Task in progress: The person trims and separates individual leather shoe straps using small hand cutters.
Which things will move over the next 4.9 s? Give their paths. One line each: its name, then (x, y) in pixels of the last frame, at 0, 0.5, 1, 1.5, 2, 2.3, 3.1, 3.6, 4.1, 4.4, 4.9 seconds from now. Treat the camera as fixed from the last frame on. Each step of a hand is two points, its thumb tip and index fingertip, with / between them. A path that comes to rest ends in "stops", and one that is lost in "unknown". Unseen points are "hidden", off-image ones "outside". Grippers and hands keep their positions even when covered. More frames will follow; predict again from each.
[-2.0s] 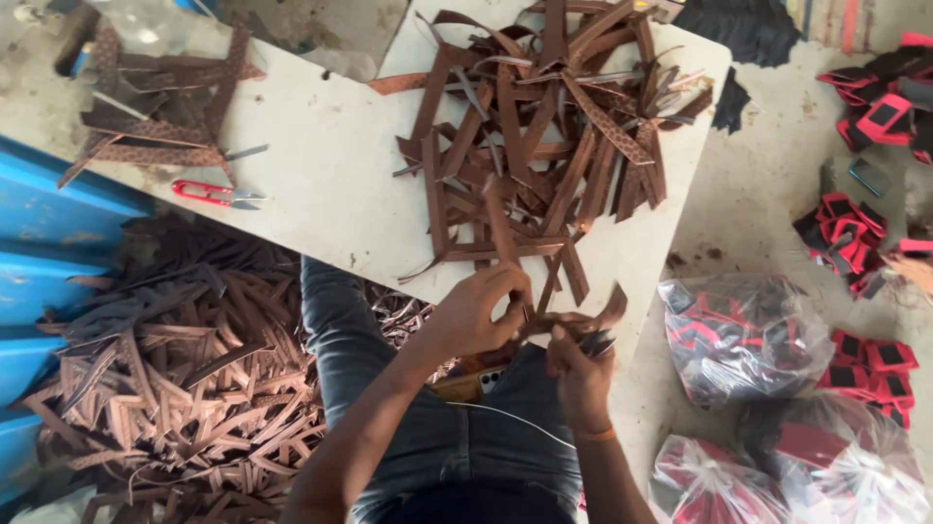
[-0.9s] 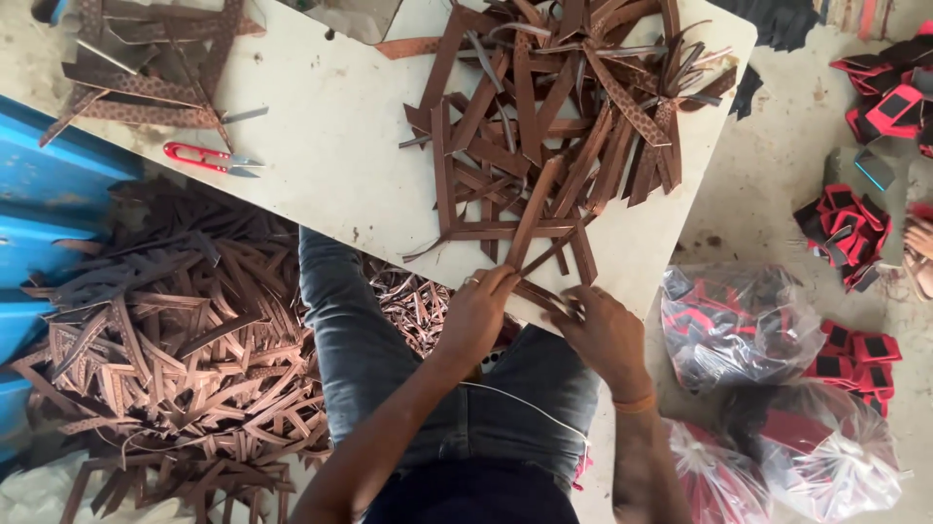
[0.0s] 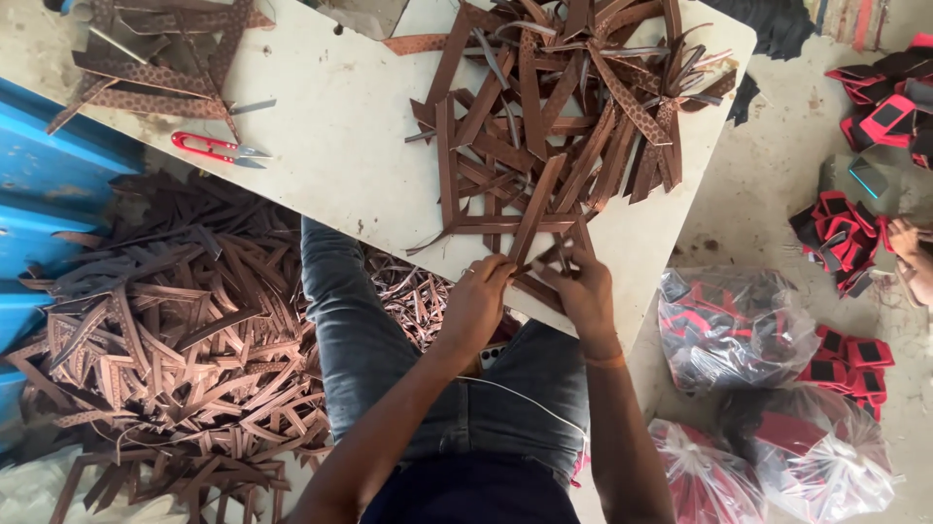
small metal hand cutters: (566, 263) (547, 295) (543, 287) (530, 282) stops
left hand: (511, 283)/(513, 267) (522, 293)/(523, 273) (515, 289)/(515, 267) (515, 287)/(513, 268) (510, 268)/(511, 265) (521, 287)/(516, 276) (504, 271)/(505, 269) (498, 271)/(503, 267) stops
right hand: (537, 265)/(544, 259) (527, 288)/(531, 271) (547, 293)/(546, 272) (539, 288)/(537, 272) (540, 286)/(545, 275) (540, 282)/(548, 278) (544, 286)/(548, 284) (541, 285)/(543, 276) (538, 286)/(545, 278) (533, 288)/(545, 279) (537, 286)/(547, 286)

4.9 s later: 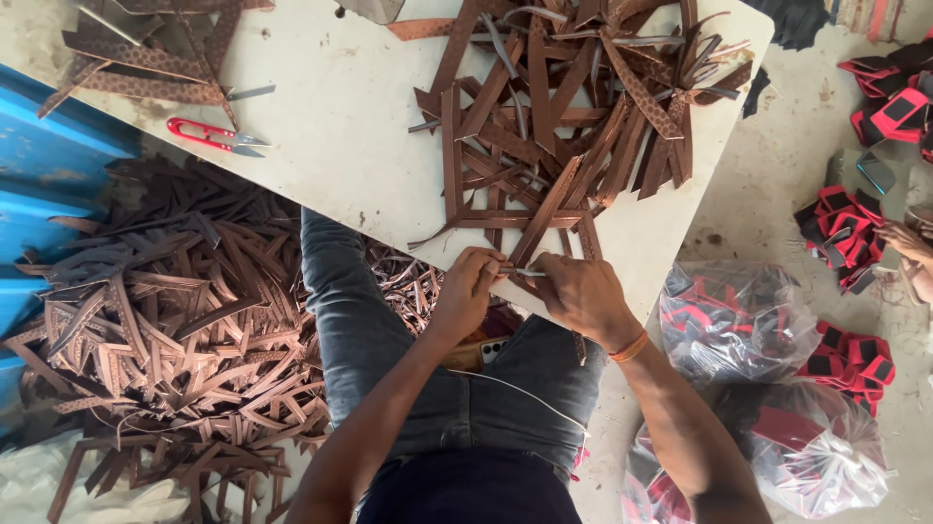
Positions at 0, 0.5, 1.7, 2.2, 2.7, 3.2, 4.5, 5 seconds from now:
small metal hand cutters: (529, 272) (524, 268) (525, 272) (535, 275) (496, 334) (542, 260) (542, 279) (534, 273)
brown V-shaped leather strap: (522, 252) (520, 249) (519, 253) (517, 256) (435, 295) hidden hidden hidden
brown V-shaped leather strap: (456, 217) (456, 217) (456, 217) (456, 217) (456, 217) (469, 236) (518, 247) (516, 244)
left hand: (495, 260)/(501, 265) (489, 264)/(495, 267) (475, 260)/(485, 268) (451, 291)/(457, 289) (428, 314)/(438, 311) (372, 293)/(371, 280) (515, 278)/(510, 256) (509, 255)/(503, 256)
right hand: (538, 280)/(547, 280) (530, 274)/(542, 272) (522, 279)/(532, 269) (523, 292)/(533, 267) (473, 354)/(472, 320) (529, 250)/(528, 238) (525, 275)/(526, 265) (531, 280)/(537, 258)

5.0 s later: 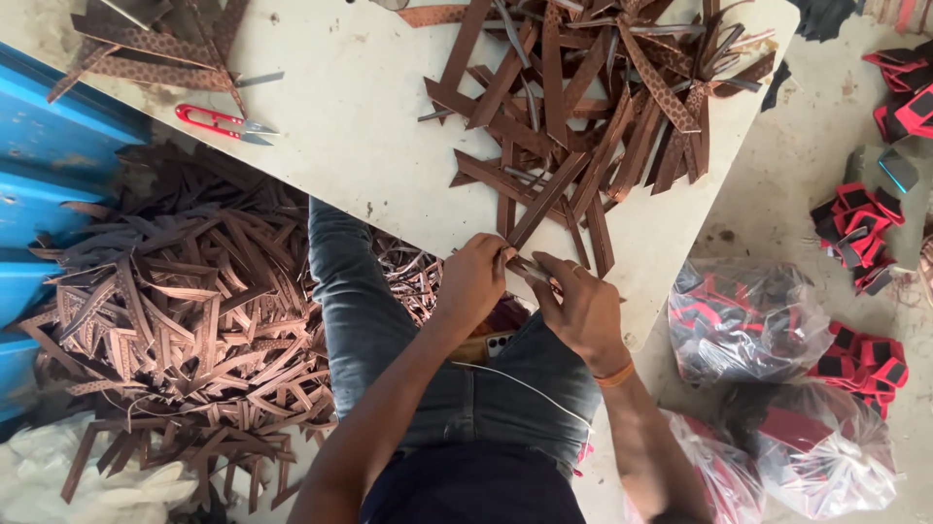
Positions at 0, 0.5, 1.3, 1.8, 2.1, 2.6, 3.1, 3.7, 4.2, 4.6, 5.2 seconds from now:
small metal hand cutters: (535, 271) (525, 264) (530, 268) (532, 269) (523, 266) (514, 263) (523, 262) (518, 264) (507, 265) stops
left hand: (511, 253)/(505, 254) (510, 254)/(505, 257) (507, 263)/(506, 255) (498, 261)/(499, 254) (495, 254)/(496, 253) (492, 249)/(499, 256) (499, 260)/(502, 257) (484, 261)/(488, 261) (477, 251)/(488, 260) stops
right hand: (532, 278)/(538, 256) (520, 267)/(527, 261) (530, 270)/(539, 266) (529, 272)/(543, 268) (529, 270)/(539, 274) (519, 270)/(537, 270) (518, 263)/(538, 268) (515, 267)/(525, 260) (508, 266)/(524, 266) (514, 267)/(522, 254) (507, 264)/(521, 260)

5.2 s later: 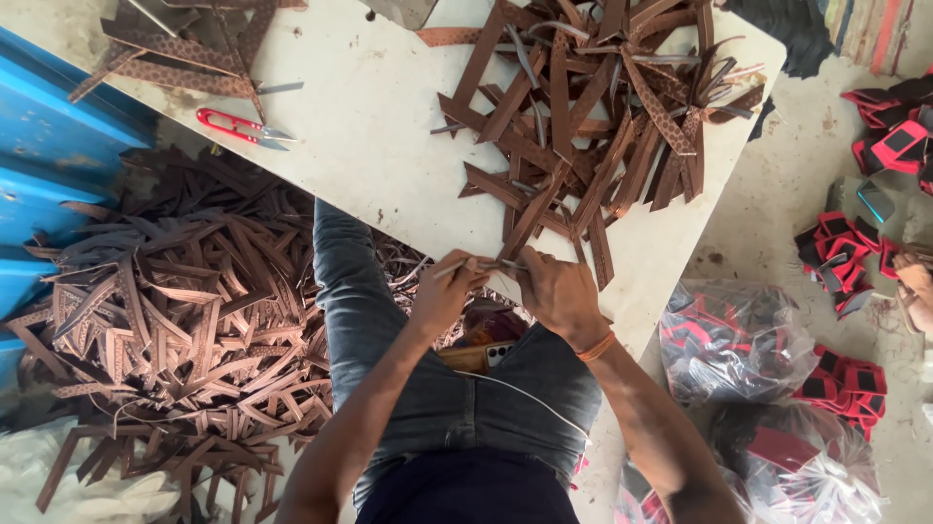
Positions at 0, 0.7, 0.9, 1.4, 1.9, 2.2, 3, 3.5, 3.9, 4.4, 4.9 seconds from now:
small metal hand cutters: (512, 265) (521, 272) (536, 287) (590, 257) (540, 329) (589, 281) (575, 297) (556, 296) (584, 308) (569, 291) (556, 281)
brown V-shaped leather strap: (513, 249) (508, 253) (515, 263) (244, 294) hidden hidden hidden hidden hidden hidden hidden
brown V-shaped leather strap: (595, 201) (595, 201) (595, 201) (590, 214) (520, 284) (499, 267) (537, 268) (538, 260) (542, 267) (548, 263) (549, 260)
brown V-shaped leather strap: hidden hidden hidden hidden (609, 265) (629, 239) (645, 229) stops
left hand: (477, 262)/(487, 265) (423, 269)/(443, 270) (398, 288)/(400, 300) (289, 307)/(300, 292) (510, 288)/(510, 288) (480, 261)/(490, 254) (526, 282)/(530, 266) (526, 294)/(527, 271) (536, 280)/(535, 269) (534, 265)/(532, 264) (529, 269)/(529, 262)
right hand: (510, 268)/(523, 264) (512, 279)/(528, 263) (522, 291)/(541, 283) (573, 248)/(591, 237) (522, 332)/(528, 325) (588, 279)/(583, 258) (562, 291)/(560, 268) (546, 293)/(536, 265) (560, 298)/(577, 285) (548, 297)/(567, 268) (551, 282)/(563, 281)

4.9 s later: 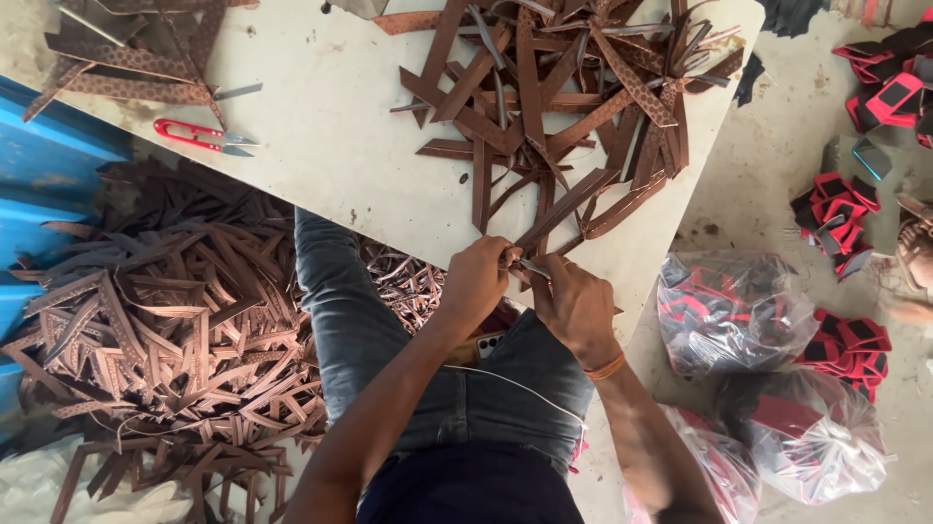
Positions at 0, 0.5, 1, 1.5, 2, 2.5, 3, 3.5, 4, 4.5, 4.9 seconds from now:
left hand: (509, 258)/(509, 251) (510, 274)/(509, 254) (508, 250)/(504, 252) (509, 250)/(502, 254) (509, 276)/(513, 264) (500, 260)/(502, 255) (494, 256)/(496, 257) (496, 256)/(497, 255) (492, 256)/(495, 256) (492, 255)/(495, 255) (487, 263)/(489, 256)

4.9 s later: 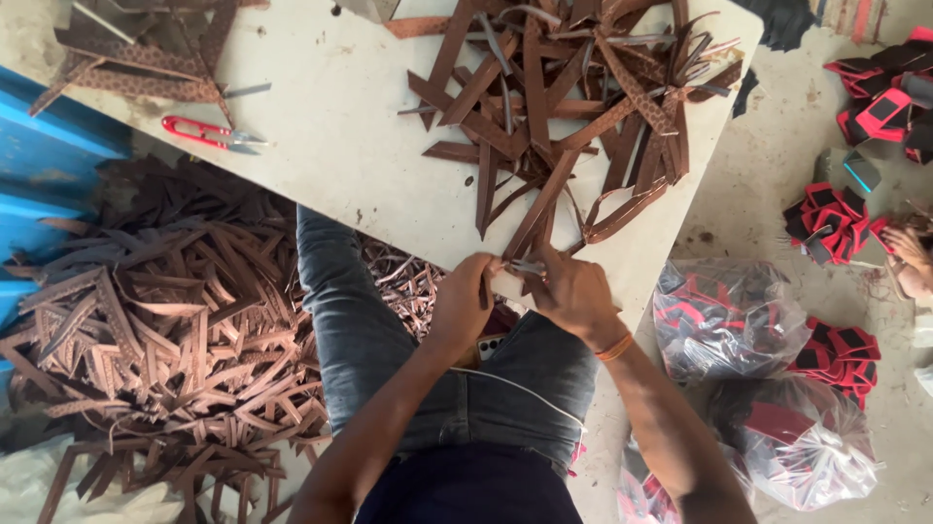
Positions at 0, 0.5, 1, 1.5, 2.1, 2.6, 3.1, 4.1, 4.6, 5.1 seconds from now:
small metal hand cutters: (528, 268) (523, 267) (522, 270) (522, 269) (524, 271) (513, 290) (549, 319) (629, 262) (557, 315) (560, 271)
brown V-shaped leather strap: (518, 249) (515, 248) (514, 251) (514, 252) (503, 260) (492, 274) (523, 298) hidden hidden hidden
brown V-shaped leather strap: (624, 214) (624, 214) (624, 214) (624, 214) (624, 214) (624, 214) (624, 214) (612, 234) (520, 262) (531, 249)
left hand: (492, 267)/(495, 260) (486, 257)/(488, 263) (487, 264)/(494, 265) (482, 255)/(491, 263) (457, 276)/(470, 276) (461, 291)/(468, 291) (391, 297)/(396, 287) (402, 313)/(419, 307) (525, 263)/(512, 245) (525, 265)/(508, 249)
right hand: (524, 273)/(536, 260) (525, 272)/(538, 265) (523, 273)/(538, 260) (523, 274)/(532, 264) (521, 271)/(533, 254) (504, 296)/(519, 279) (527, 321)/(545, 306) (601, 250)/(594, 260) (541, 302)/(528, 301) (563, 268)/(555, 242)

